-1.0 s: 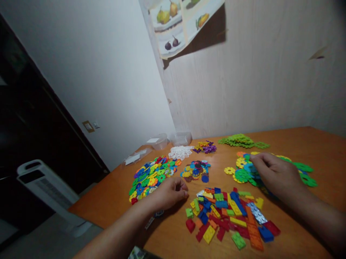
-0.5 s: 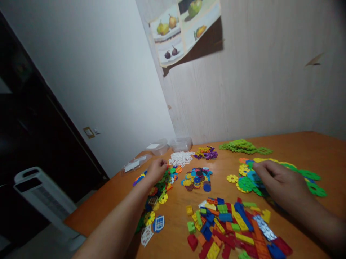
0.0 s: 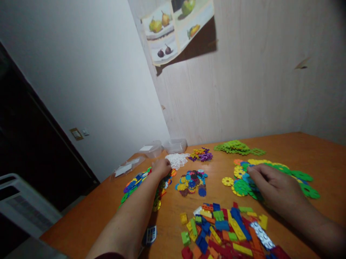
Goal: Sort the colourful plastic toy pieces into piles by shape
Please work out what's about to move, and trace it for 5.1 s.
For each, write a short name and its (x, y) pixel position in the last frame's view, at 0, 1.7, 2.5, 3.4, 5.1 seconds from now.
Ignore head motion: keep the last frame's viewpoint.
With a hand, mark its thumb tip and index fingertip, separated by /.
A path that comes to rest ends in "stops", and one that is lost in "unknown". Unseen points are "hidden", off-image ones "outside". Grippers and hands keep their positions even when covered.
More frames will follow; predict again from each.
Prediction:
left hand: (169, 168)/(169, 167) (173, 173)/(171, 172) (176, 197)/(175, 202) (170, 172)/(170, 172) (167, 175)/(168, 175)

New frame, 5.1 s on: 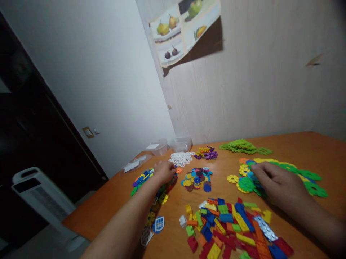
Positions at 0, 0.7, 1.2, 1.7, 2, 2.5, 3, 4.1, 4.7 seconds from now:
orange snowflake disc: (178, 170) (181, 161) (247, 165) hidden hidden hidden hidden hidden hidden
green snowflake disc: hidden hidden hidden hidden hidden (173, 173) hidden (198, 173) (252, 158)
small orange brick: hidden hidden hidden hidden hidden hidden hidden (190, 173) (210, 173)
left hand: (173, 171)/(174, 171) (179, 158)/(179, 163) (242, 162)/(241, 166) (193, 155)/(191, 158) (170, 167)/(169, 169) (169, 176)/(168, 175) (176, 165)/(170, 170) (197, 177)/(192, 173) (217, 178)/(211, 176)
right hand: (252, 168)/(257, 177) (275, 154)/(273, 162) (294, 148)/(286, 155) (277, 154)/(273, 161) (268, 159)/(265, 165) (267, 160)/(264, 165) (267, 159)/(263, 165) (240, 171)/(239, 177) (259, 157)/(261, 168)

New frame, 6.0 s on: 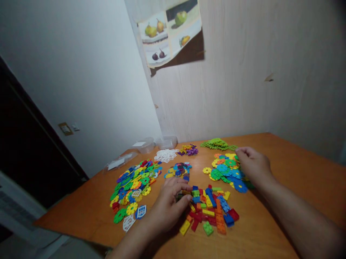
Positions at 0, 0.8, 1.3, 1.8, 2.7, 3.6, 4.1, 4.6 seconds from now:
white lattice window piece: (130, 221) (130, 221) (130, 221) (130, 221) (130, 221) (133, 226) (142, 182) hidden
left hand: (190, 198)/(193, 194) (106, 192)/(109, 191) (99, 182)/(104, 182) (106, 178)/(112, 182) (113, 174)/(119, 183) stops

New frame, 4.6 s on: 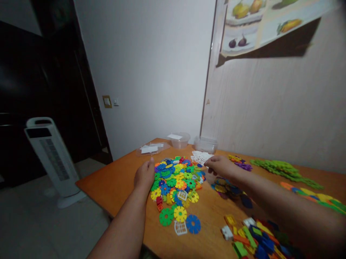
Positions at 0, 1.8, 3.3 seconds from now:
white lattice window piece: (181, 227) (212, 152) (217, 157)

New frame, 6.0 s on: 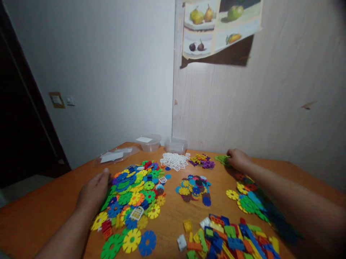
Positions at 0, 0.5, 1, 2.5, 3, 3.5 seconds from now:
green snowflake disc: hidden hidden hidden (213, 165) (263, 186) hidden
right hand: (225, 159)/(227, 156) (226, 157)/(225, 157) (175, 181)/(175, 182) (215, 162)/(220, 167) (261, 180)/(272, 190) (198, 182)/(201, 186)

